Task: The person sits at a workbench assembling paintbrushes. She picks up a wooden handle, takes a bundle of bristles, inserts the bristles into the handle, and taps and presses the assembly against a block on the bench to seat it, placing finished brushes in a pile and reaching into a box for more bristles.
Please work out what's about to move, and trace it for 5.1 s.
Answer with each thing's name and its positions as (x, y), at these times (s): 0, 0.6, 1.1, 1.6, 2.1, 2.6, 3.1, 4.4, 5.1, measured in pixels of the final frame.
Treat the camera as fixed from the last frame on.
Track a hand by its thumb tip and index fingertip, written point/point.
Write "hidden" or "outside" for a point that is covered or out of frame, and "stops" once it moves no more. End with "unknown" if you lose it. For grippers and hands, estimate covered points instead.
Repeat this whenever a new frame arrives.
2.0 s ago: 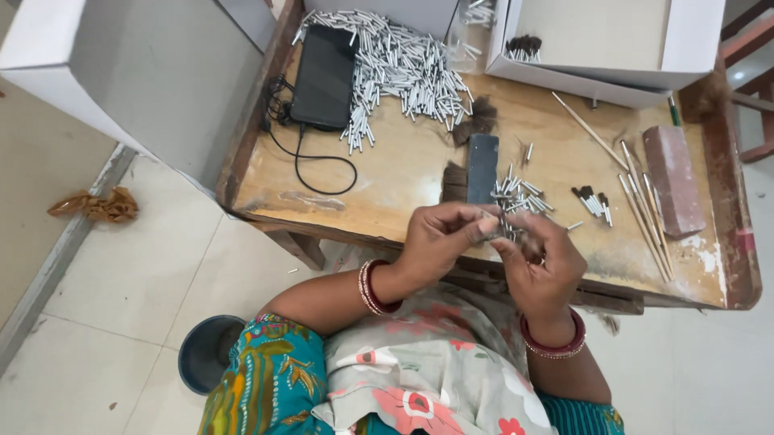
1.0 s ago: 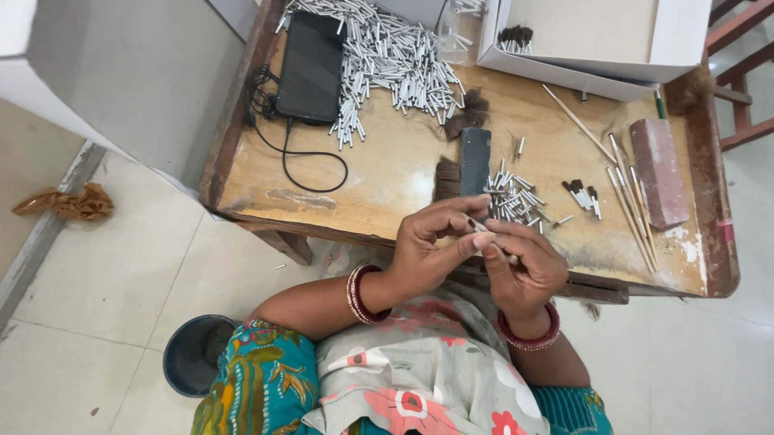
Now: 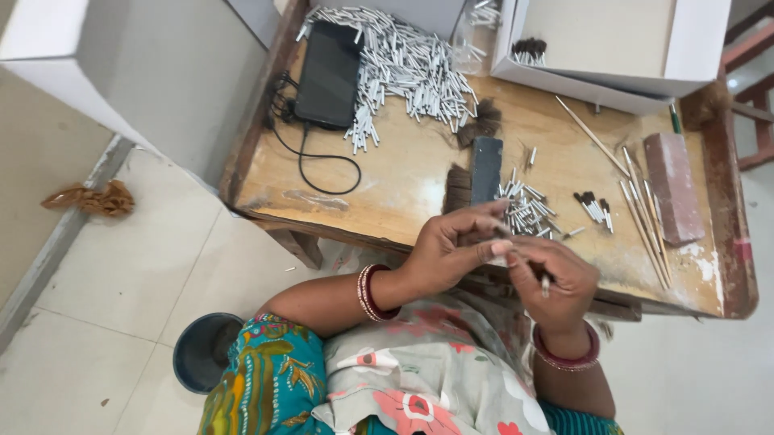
thin wooden stick with metal tip: (543, 280) (576, 174) stops
bundle of brown bristles: hidden hidden hidden hidden outside (429, 133) (440, 157) (409, 206) (412, 213)
metal ferrule with bristles: (503, 234) (591, 184) stops
left hand: (499, 243)/(500, 230) outside outside outside outside (379, 121)/(428, 99) (383, 156)/(415, 120) (371, 208)/(386, 158) (420, 274)/(409, 208)
right hand: (510, 252)/(514, 246) (612, 184)/(615, 167) (613, 177)/(625, 168) (626, 166)/(638, 159) (623, 164)/(635, 164) (449, 168)/(465, 117) (430, 175)/(436, 146) (480, 213)/(449, 169) (485, 220)/(499, 203)

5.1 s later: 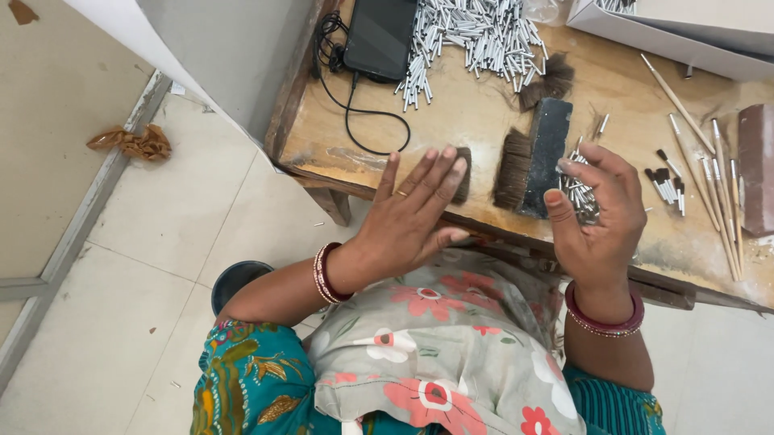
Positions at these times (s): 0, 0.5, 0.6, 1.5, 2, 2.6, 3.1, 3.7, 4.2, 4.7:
bundle of brown bristles: (461, 175) (461, 175) (462, 178) (510, 173) (506, 176) (517, 179) stops
dark grey flat block: (547, 157) (562, 116) (564, 115) (553, 151) (551, 138) (548, 163) stops
metal ferrule with bristles: (655, 203) (655, 203) (655, 203) (655, 203) (655, 203) (669, 225) (678, 239) (650, 260) (631, 251) (606, 206)
left hand: (463, 241)/(459, 169) (459, 203)/(471, 149) (461, 203)/(473, 156) (534, 222)/(531, 122) (479, 159)/(503, 120) (467, 131)/(476, 90) (547, 208)/(549, 183) (566, 240)/(568, 234) (556, 241)/(563, 248) (544, 213)/(549, 207)
right hand: (546, 189)/(565, 171) (511, 208)/(525, 130) (515, 199)/(525, 143) (554, 197)/(567, 167) (502, 207)/(511, 164) (621, 195)/(646, 170) (653, 244)/(658, 239) (575, 276)/(596, 268) (570, 268)/(572, 258) (591, 222)/(612, 212)

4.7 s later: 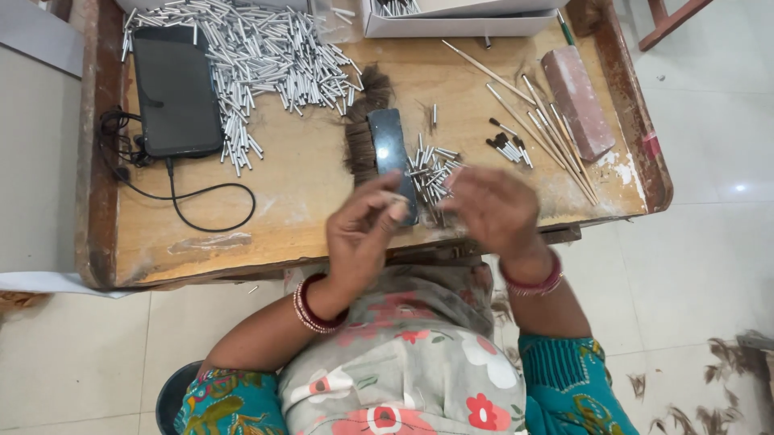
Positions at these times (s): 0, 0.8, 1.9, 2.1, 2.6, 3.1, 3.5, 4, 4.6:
thin wooden stick with metal tip: (510, 112) (442, 234) (407, 219) (403, 216) (429, 233) (450, 253) (457, 290) (460, 129) (451, 219)
metal ferrule with bristles: (397, 198) (381, 206) (351, 197) (354, 197) (372, 216) (392, 232) (404, 227) (431, 190) (465, 145)
left hand: (398, 208)/(401, 201) (378, 208)/(386, 199) (354, 201)/(358, 195) (358, 202)/(361, 196) (381, 225)/(385, 213) (381, 224)/(389, 228) (411, 239)/(404, 252) (359, 178)/(350, 156) (415, 203)/(416, 193)
right hand: (440, 200)/(451, 184) (400, 226)/(414, 206) (421, 225)/(422, 215) (421, 224)/(421, 216) (409, 235)/(420, 219) (415, 245)/(425, 234) (426, 259)/(431, 252) (460, 140)/(463, 130) (423, 204)/(446, 179)

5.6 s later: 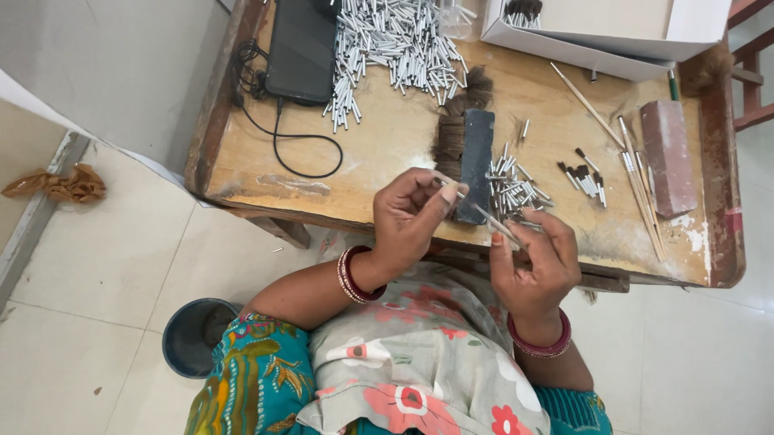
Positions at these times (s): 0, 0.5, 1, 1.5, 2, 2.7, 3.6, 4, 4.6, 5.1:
thin wooden stick with metal tip: (501, 227) (527, 268) (518, 302) (548, 167) (518, 235) (490, 220) (523, 271) (515, 296) (558, 183) (515, 239)
metal ferrule with bristles: (447, 185) (484, 234) (489, 227) hidden hidden hidden hidden hidden hidden hidden
metal ferrule with bristles: hidden hidden hidden hidden (498, 203) (458, 187) (483, 235) (490, 232) (533, 201) (565, 177)
left hand: (455, 194)/(456, 193) (477, 229)/(482, 231) (487, 239)/(488, 243) (435, 165)/(430, 142) (487, 209)/(489, 196) (456, 191)/(459, 189) (473, 233)/(478, 235) (484, 245)/(489, 239) (450, 175)/(447, 156) (495, 219)/(500, 207)
right hand: (499, 230)/(509, 222) (496, 252)/(504, 244) (496, 263)/(501, 258) (546, 176)/(550, 170) (504, 205)/(538, 198) (500, 230)/(506, 218) (492, 254)/(501, 246) (492, 258)/(502, 250) (551, 190)/(557, 186) (499, 216)/(526, 205)

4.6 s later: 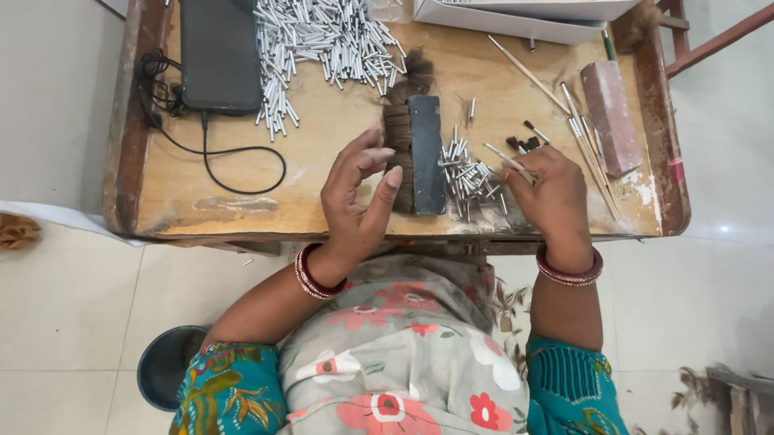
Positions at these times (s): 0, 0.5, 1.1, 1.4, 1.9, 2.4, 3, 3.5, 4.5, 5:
thin wooden stick with metal tip: (510, 162) (470, 228) (453, 212) (459, 223) (479, 254) (488, 277) (510, 174) (496, 233) (487, 239) (443, 211)
metal ferrule with bristles: (482, 187) (511, 159) (511, 159) (511, 159) (511, 159) (511, 159) hidden hidden hidden hidden
metal ferrule with bristles: hidden (454, 200) (415, 184) (402, 183) (438, 230) (440, 220) (476, 187) (506, 160) stops
metal ferrule with bristles: hidden hidden hidden hidden hidden hidden hidden (465, 213) (440, 210) (405, 183)
left hand: (396, 172)/(390, 153) (449, 210)/(452, 197) (416, 190)/(420, 189) (410, 191)/(411, 192) (428, 225)/(434, 226) (445, 235)/(443, 242) (394, 170)/(394, 155) (451, 225)/(456, 213) (434, 212)/(442, 213) (401, 188)/(407, 183)
right hand: (505, 170)/(510, 166) (453, 207)/(476, 193) (460, 218)/(466, 207) (454, 221)/(466, 208) (453, 247)/(460, 236) (451, 251)/(460, 242) (505, 186)/(511, 178) (465, 227)/(477, 215) (447, 220)/(464, 212) (454, 217)/(458, 207)

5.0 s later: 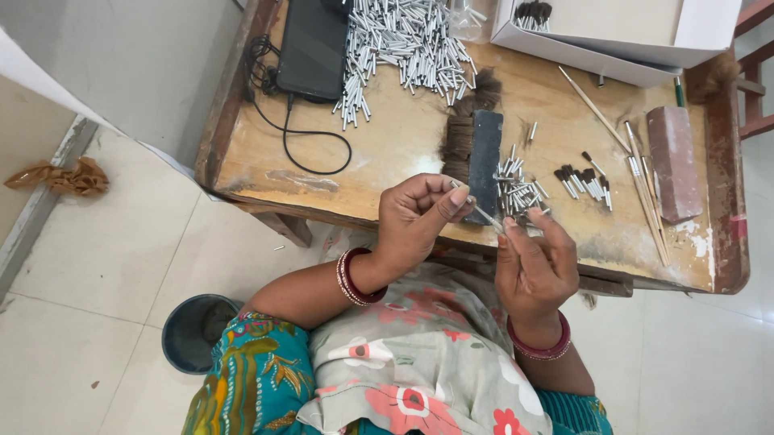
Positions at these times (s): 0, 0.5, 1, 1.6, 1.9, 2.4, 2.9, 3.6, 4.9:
thin wooden stick with metal tip: (493, 222) (491, 225) (520, 269) (517, 304) (542, 277) (536, 184) (546, 250) (499, 223) (538, 268)
metal ferrule with bristles: (461, 190) (464, 196) (485, 235) (490, 232) (503, 231) hidden hidden hidden hidden
metal ferrule with bristles: hidden hidden hidden hidden hidden hidden (513, 222) (475, 195) (499, 227)
left hand: (457, 194)/(462, 190) (465, 205)/(469, 206) (476, 233)/(483, 235) (488, 244)/(481, 246) (498, 241)/(502, 219) (460, 185)/(458, 169) (497, 235)/(498, 224) (475, 201)/(471, 209) (495, 240)/(499, 228)
right hand: (503, 230)/(510, 220) (496, 230)/(504, 222) (493, 252)/(501, 245) (493, 260)/(503, 258) (514, 247)/(518, 243) (544, 193)/(551, 187) (509, 239)/(526, 219) (502, 231)/(511, 221) (509, 243)/(513, 237)

